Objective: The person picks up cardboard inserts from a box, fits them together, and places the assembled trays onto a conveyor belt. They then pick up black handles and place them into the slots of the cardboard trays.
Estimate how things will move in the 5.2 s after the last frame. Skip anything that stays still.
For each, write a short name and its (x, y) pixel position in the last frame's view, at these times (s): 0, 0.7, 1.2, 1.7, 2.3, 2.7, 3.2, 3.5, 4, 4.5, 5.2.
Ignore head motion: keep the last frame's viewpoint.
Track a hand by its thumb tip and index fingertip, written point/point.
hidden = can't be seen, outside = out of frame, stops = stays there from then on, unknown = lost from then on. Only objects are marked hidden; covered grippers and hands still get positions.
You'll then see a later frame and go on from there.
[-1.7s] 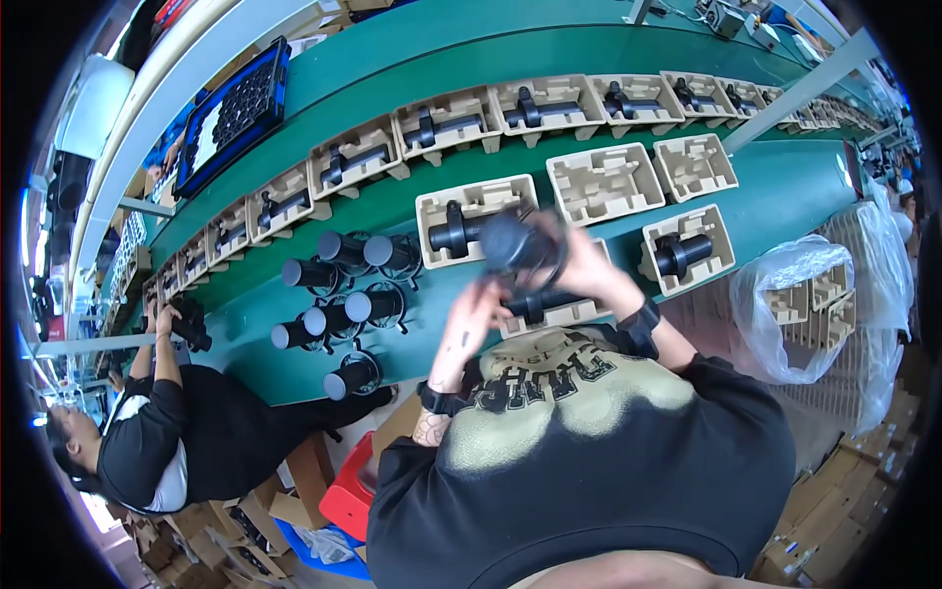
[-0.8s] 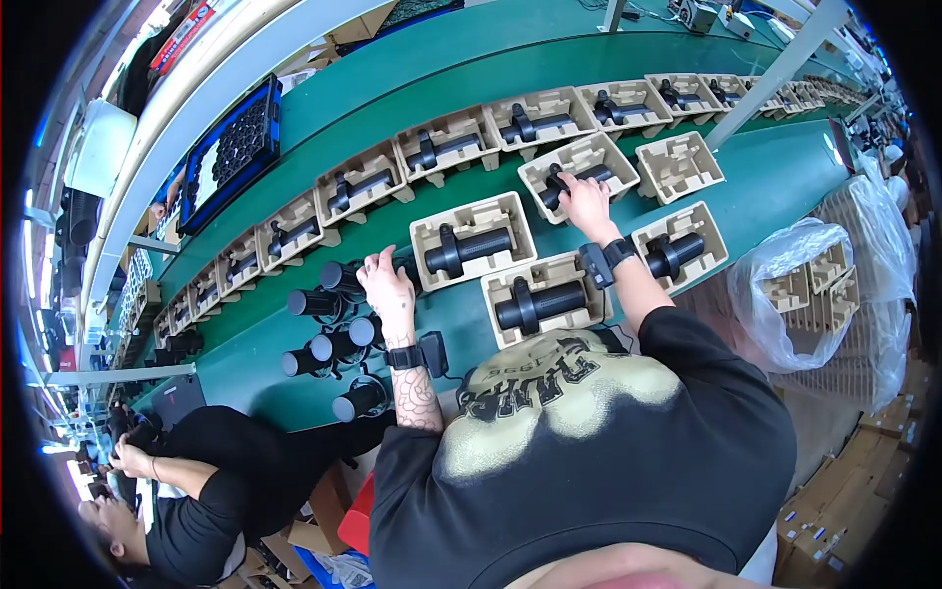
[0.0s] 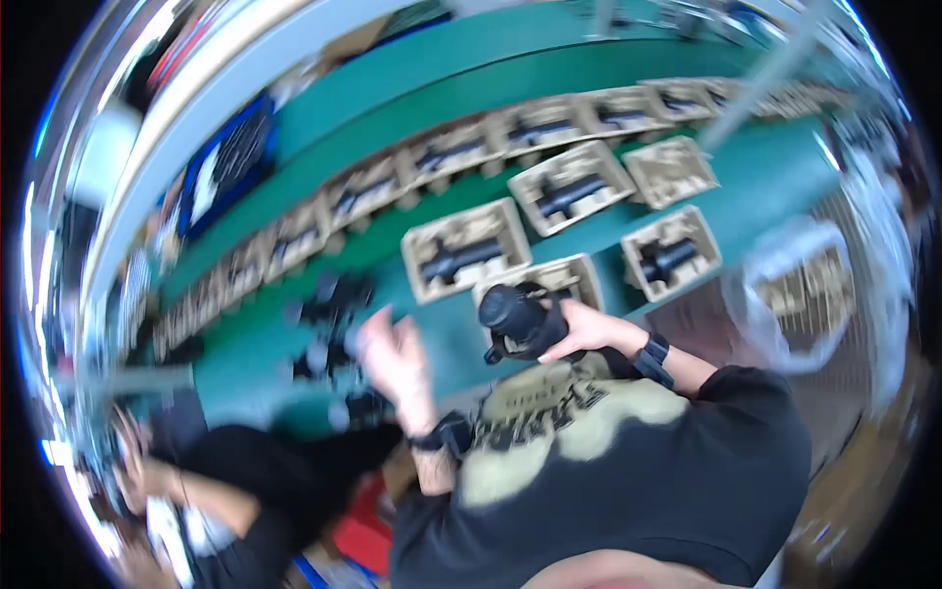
black cylindrical handle: (520, 320) (670, 165) (659, 168) (659, 170) (652, 172) hidden hidden hidden (673, 185) stops
black cylindrical handle: (423, 329) (453, 333) (545, 271) (437, 386) (417, 369) stops
molded cardboard tray: hidden hidden hidden hidden (486, 494) (486, 494) (486, 494) (482, 473) (464, 502) (660, 470) (748, 399)
molded cardboard tray: hidden hidden hidden hidden hidden hidden hidden hidden (465, 522) (603, 498) (699, 423)
left hand: (411, 323)/(392, 309) (398, 351)/(383, 354) (503, 294)/(507, 280) (399, 386)/(391, 394) (419, 344)/(382, 352) (597, 454)/(587, 459) (506, 464)/(504, 462) (476, 445)/(470, 446) (485, 525)/(485, 518) (606, 497)/(591, 477) (702, 414)/(702, 389)
right hand: (542, 352)/(522, 314) (684, 178)/(675, 154) (635, 188)/(636, 161) (637, 186)/(637, 150) (633, 181)/(630, 152) (583, 194)/(572, 163) (598, 440)/(576, 442) (628, 422)/(612, 413) (618, 467)/(592, 432) (675, 450)/(647, 400) (740, 381)/(749, 364)

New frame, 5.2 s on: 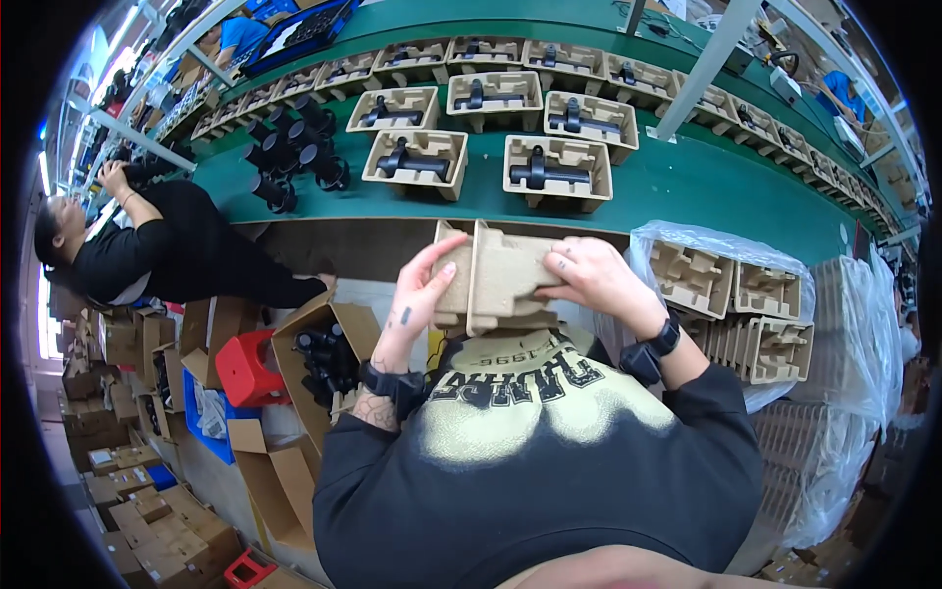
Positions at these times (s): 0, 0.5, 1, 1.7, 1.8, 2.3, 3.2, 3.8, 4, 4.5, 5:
molded cardboard tray: (518, 277) (555, 261) (549, 233) (529, 246) (540, 242) (452, 210) (540, 280) (625, 177) (654, 184) (666, 191) (667, 212)
molded cardboard tray: (453, 275) (480, 261) (472, 240) (457, 265) (469, 261) (328, 224) (477, 283) (421, 242) (445, 262) (470, 245) (564, 92)
left hand: (457, 260)/(467, 232) (485, 236)/(486, 195) (485, 350)/(507, 321) (470, 250)/(464, 231) (482, 257)/(477, 240) (440, 280)/(429, 243) (481, 260)/(488, 257) (460, 252)/(448, 254) (463, 263)/(452, 265) (475, 237)/(467, 234) (565, 82)/(564, 61)
right hand: (546, 289)/(556, 262) (594, 279)/(607, 248) (629, 189)/(592, 170) (538, 258)/(552, 166) (539, 268)/(568, 161) (636, 224)/(672, 145) (556, 324)/(512, 233) (677, 242)/(709, 157) (699, 238)/(724, 169) (708, 211)/(712, 191) (704, 212)/(716, 181)

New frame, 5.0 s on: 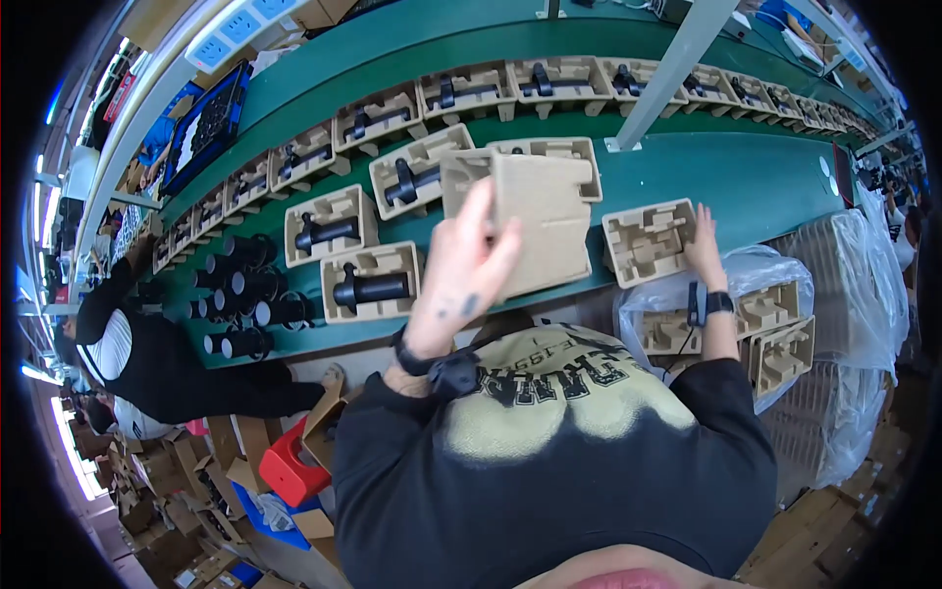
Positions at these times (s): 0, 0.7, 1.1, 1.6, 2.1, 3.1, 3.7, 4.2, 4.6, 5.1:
black cylindrical handle: (284, 311) (284, 311) (284, 311) (276, 310) (340, 325) (644, 235) (631, 241) stops
black cylindrical handle: (246, 345) (246, 345) (246, 345) (246, 345) (246, 345) (430, 206) (634, 162) (620, 168) stops
molded cardboard tray: (559, 158) (559, 158) (559, 158) (559, 158) (559, 158) (559, 158) (559, 158) (559, 158) (559, 158) (523, 176)
cardboard tray with black handle: (371, 283) (371, 283) (371, 283) (371, 283) (371, 283) (371, 283) (371, 283) (375, 291) (403, 297) (331, 344)
cardboard tray with black handle: (519, 254) (519, 254) (519, 254) (519, 254) (519, 254) (519, 254) (519, 254) (519, 254) (514, 253) (410, 288)
molded cardboard tray: (518, 221) (662, 160) (648, 164) (641, 170) (641, 170) (641, 170) (640, 169) (628, 165) stops
left hand: (519, 226)/(509, 181) (595, 257)/(610, 230) (380, 335)/(366, 327) (282, 306)/(253, 303) (289, 314)/(274, 292) (445, 225)/(463, 218) (500, 225)/(509, 226) (434, 261)/(404, 267) (463, 268)/(447, 273) (370, 305)/(360, 312)
right hand: (689, 236)/(697, 197) (706, 181)/(708, 171) (690, 176)/(699, 164) (440, 288)/(415, 256) (349, 355)/(330, 313) (617, 261)/(615, 234) (650, 189)/(643, 164) (606, 175)/(613, 150) (589, 195)/(605, 168) (578, 179)/(589, 162)

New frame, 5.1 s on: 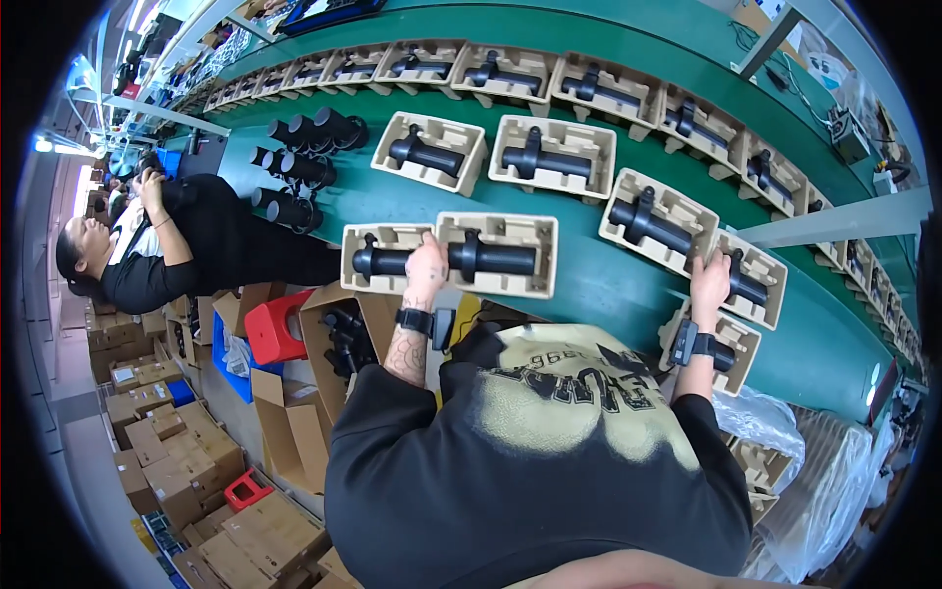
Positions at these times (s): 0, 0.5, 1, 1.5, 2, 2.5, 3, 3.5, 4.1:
black cylindrical handle: (543, 159) (543, 159) (543, 159) (488, 146) (483, 165) (479, 156) stops
black cylindrical handle: (649, 222) (614, 203) (609, 201) (602, 183) (591, 174) stops
black cylindrical handle: (709, 350) (709, 350) (709, 350) (709, 350) (704, 341) (574, 250) (554, 245) stops
black cylindrical handle: (740, 283) (714, 264) (709, 263) (702, 254) (694, 225) stops
molded cardboard tray: (552, 156) (552, 156) (552, 156) (494, 146) (489, 160) (485, 152) stops
molded cardboard tray: (658, 221) (623, 202) (619, 200) (612, 184) (601, 173) stops
cardboard tray with black handle: (428, 152) (428, 152) (399, 139) (386, 141) stops
cardboard tray with black handle: (389, 258) (365, 203) (353, 202) stops
cardboard tray with black handle: (496, 255) (462, 225) (448, 222) stops
molded cardboard tray: (714, 349) (714, 349) (714, 349) (714, 349) (709, 337) (581, 247) (562, 242) stops
molded cardboard tray: (746, 278) (723, 263) (720, 264) (711, 256) (711, 231) stops
molded cardboard tray: hidden hidden hidden hidden hidden hidden hidden (379, 476) (345, 415)
nested cardboard tray stack: (356, 429) (356, 429) (356, 429) (356, 429) (356, 429) (356, 429) (356, 429) (386, 422) (366, 405)
left hand: (446, 241)/(432, 241) (426, 207)/(414, 202) (442, 147)/(441, 132) (483, 172)/(488, 163) (472, 165)/(470, 162) (475, 205)/(481, 179) (390, 392)/(384, 385) (388, 472)/(394, 481) (360, 430)/(354, 437)
right hand: (699, 255)/(717, 246) (673, 239)/(688, 234) (673, 234)/(689, 230) (660, 219)/(677, 214) (666, 298)/(692, 290) (513, 255)/(530, 235) (463, 324)/(455, 323) (410, 371)/(409, 370) (356, 408)/(342, 386)

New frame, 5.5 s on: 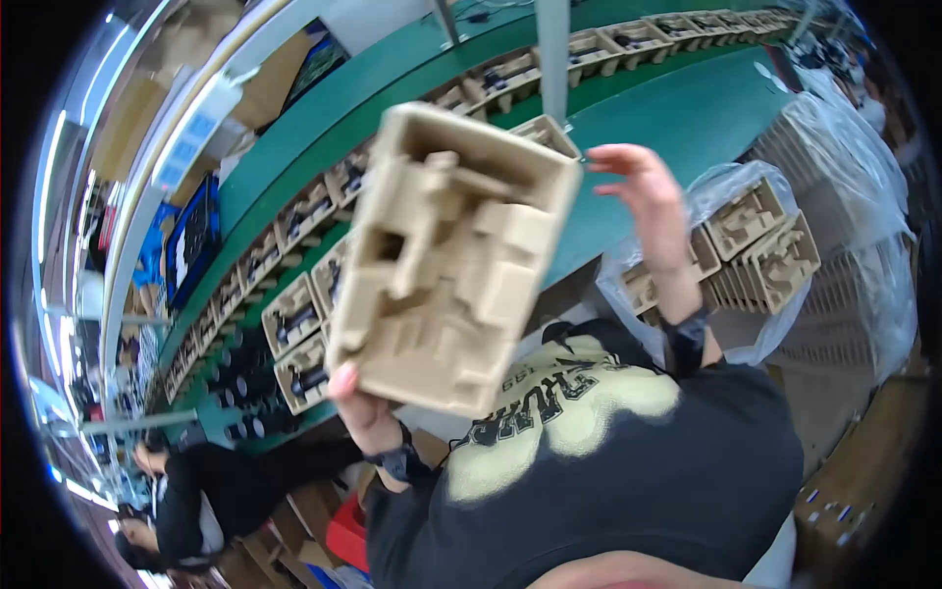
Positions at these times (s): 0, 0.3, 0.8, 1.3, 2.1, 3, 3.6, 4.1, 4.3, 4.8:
molded cardboard tray: (449, 258) (618, 212) (576, 198) (576, 187) (637, 129) stops
molded cardboard tray: hidden hidden hidden hidden (554, 222) (561, 213) (526, 207) (540, 233) (540, 238) (492, 250)
molded cardboard tray: hidden hidden hidden hidden hidden hidden (584, 205) (589, 236) (572, 241) (631, 206)
nested cardboard tray stack: (449, 265) (631, 215) (582, 189) (582, 167) (559, 228) (563, 216) (604, 209) (642, 228) (630, 234) (696, 218)
left hand: (355, 362)/(365, 302) (532, 180)/(548, 184) (502, 192)/(493, 205) (486, 183)/(483, 214) (506, 253)/(500, 261) (496, 241)/(490, 259) (582, 205)/(568, 218) (556, 238)/(556, 243) (545, 219)/(548, 211) (476, 225)/(474, 205)
right hand: (641, 181)/(596, 161) (686, 178)/(685, 151) (636, 162)/(634, 138) (652, 152)/(644, 116) (664, 144)/(673, 135) (642, 220)/(638, 195) (592, 255)/(583, 220) (634, 277)/(626, 186) (635, 283)/(610, 198) (705, 282)/(711, 188)

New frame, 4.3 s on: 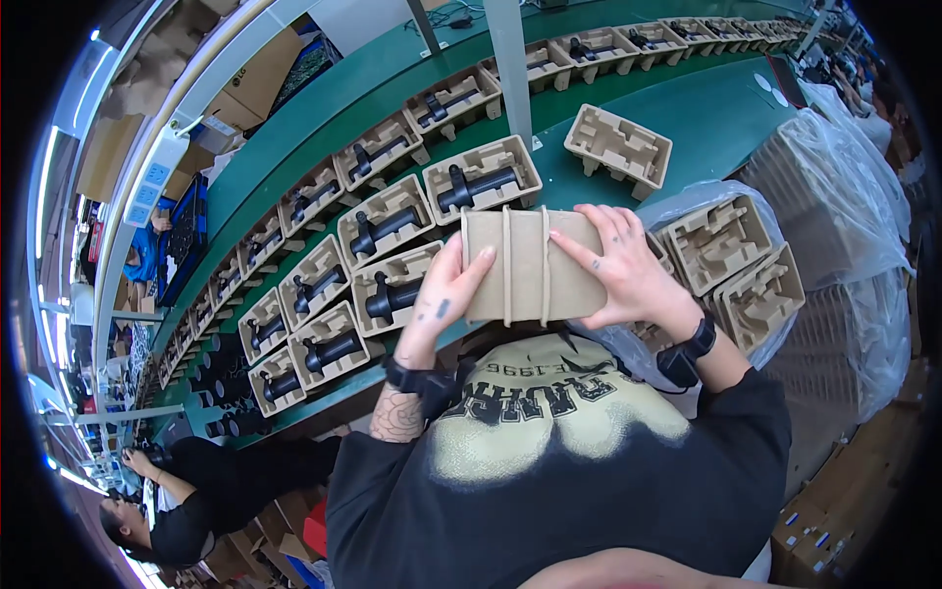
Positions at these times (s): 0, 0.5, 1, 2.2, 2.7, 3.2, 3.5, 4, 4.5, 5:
black cylindrical handle: hidden hidden hidden hidden hidden (206, 395) (228, 395) (239, 398) (216, 348) (219, 350)
black cylindrical handle: hidden hidden hidden hidden (249, 425) (249, 425) (249, 425) (249, 425) (247, 424) (227, 431)
molded cardboard tray: (484, 267) (436, 278) (500, 248) hidden (527, 249) stops
molded cardboard tray: (525, 267) (589, 232) (691, 238) (401, 310) (242, 340) (254, 327) stops
nested cardboard tray stack: (577, 267) (645, 254) (712, 306) (534, 262) (266, 299) (253, 304) (198, 344) stops
left hand: (490, 247)/(497, 237) (415, 256)/(418, 234) (568, 245)/(549, 228) (316, 305)/(328, 273) (250, 308)/(245, 311) (222, 332)/(214, 323) (239, 387)/(226, 382) (240, 390)/(254, 377) (247, 424)/(238, 423) (225, 433)/(216, 439)
right hand: (586, 314)/(558, 228) (662, 316)/(674, 217) (711, 342)/(777, 272) (715, 311)/(763, 167) (360, 300)/(348, 219) (352, 275)/(322, 251) (279, 312)/(262, 290) (239, 412)/(212, 381) (229, 353)/(229, 331) (219, 348)/(234, 337)

